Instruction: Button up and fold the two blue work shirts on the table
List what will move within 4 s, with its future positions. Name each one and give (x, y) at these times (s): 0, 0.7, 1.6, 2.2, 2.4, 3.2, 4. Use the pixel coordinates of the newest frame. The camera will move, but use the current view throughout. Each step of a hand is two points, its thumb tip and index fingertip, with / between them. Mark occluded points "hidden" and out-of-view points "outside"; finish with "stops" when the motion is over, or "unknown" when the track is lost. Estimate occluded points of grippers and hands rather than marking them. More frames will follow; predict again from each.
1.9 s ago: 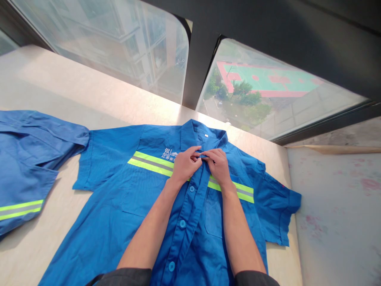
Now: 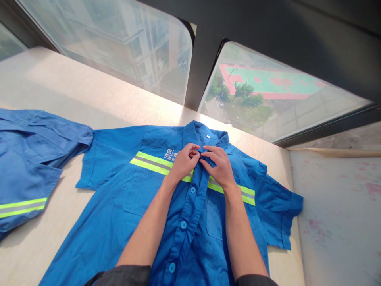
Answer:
bright blue short-sleeved work shirt: (183, 234) (182, 235) (176, 229) stops
left hand: (198, 155)/(201, 149) (203, 154)/(201, 149) (202, 153)/(194, 140) (202, 153)/(197, 141) (187, 151)/(190, 146) (128, 246)/(121, 218) outside/(138, 273)
right hand: (202, 159)/(200, 156) (203, 157)/(202, 150) (217, 150)/(218, 143) (217, 149)/(220, 142) (217, 150)/(220, 143) (204, 241)/(207, 219) outside/(194, 250)

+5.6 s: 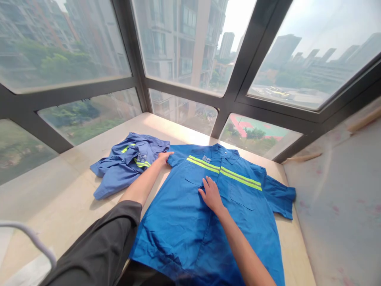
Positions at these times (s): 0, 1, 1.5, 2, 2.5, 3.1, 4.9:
left hand: (175, 153)/(172, 155) (194, 149)/(191, 151) (199, 146)/(195, 146) (198, 146)/(194, 147) (182, 170)/(179, 162) (175, 169)/(176, 163) (264, 189)/(259, 182)
right hand: (200, 189)/(202, 179) (201, 190)/(203, 181) (201, 190)/(202, 180) (201, 190)/(203, 181) (198, 175)/(199, 166) (195, 175)/(195, 167) (283, 192)/(289, 199)

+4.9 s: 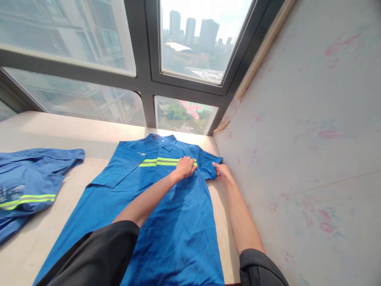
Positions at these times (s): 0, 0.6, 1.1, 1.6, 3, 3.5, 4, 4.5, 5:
bright blue short-sleeved work shirt: (152, 207) (155, 202) (157, 199) (157, 201) (155, 203) stops
left hand: (197, 166)/(194, 162) (203, 172)/(199, 161) (201, 160)/(200, 153) (190, 148)/(190, 147) (202, 156)/(202, 148) (206, 169)/(203, 158) (193, 183)/(193, 170) (182, 179)/(183, 175) (149, 220)/(146, 202)
right hand: (211, 163)/(216, 167) (211, 154)/(213, 155) (219, 158)/(215, 155) (190, 170)/(190, 161) (196, 186)/(199, 177) (196, 185)/(202, 174) (197, 188)/(205, 177) stops

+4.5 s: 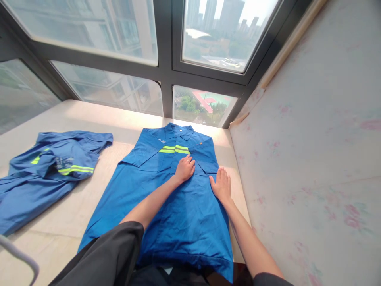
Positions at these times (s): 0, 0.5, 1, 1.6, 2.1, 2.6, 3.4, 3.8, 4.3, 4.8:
bright blue short-sleeved work shirt: (170, 186) (170, 186) (170, 186) (170, 186) (170, 186) (170, 186) (167, 187) (157, 191) (154, 215) (172, 194)
left hand: (196, 167)/(196, 163) (166, 197)/(163, 183) (157, 196)/(156, 181) (168, 224)/(168, 205) (112, 222)/(107, 207) (134, 272)/(145, 248) (112, 266)/(124, 261) (80, 268)/(86, 264) outside (128, 162)/(124, 158)
right hand: (211, 177)/(219, 168) (212, 175)/(221, 167) (174, 200)/(177, 185) (165, 214)/(167, 199) (209, 216)/(211, 201) (164, 275)/(160, 246) (184, 263)/(175, 257) (182, 267)/(180, 266) outside (180, 160)/(188, 161)

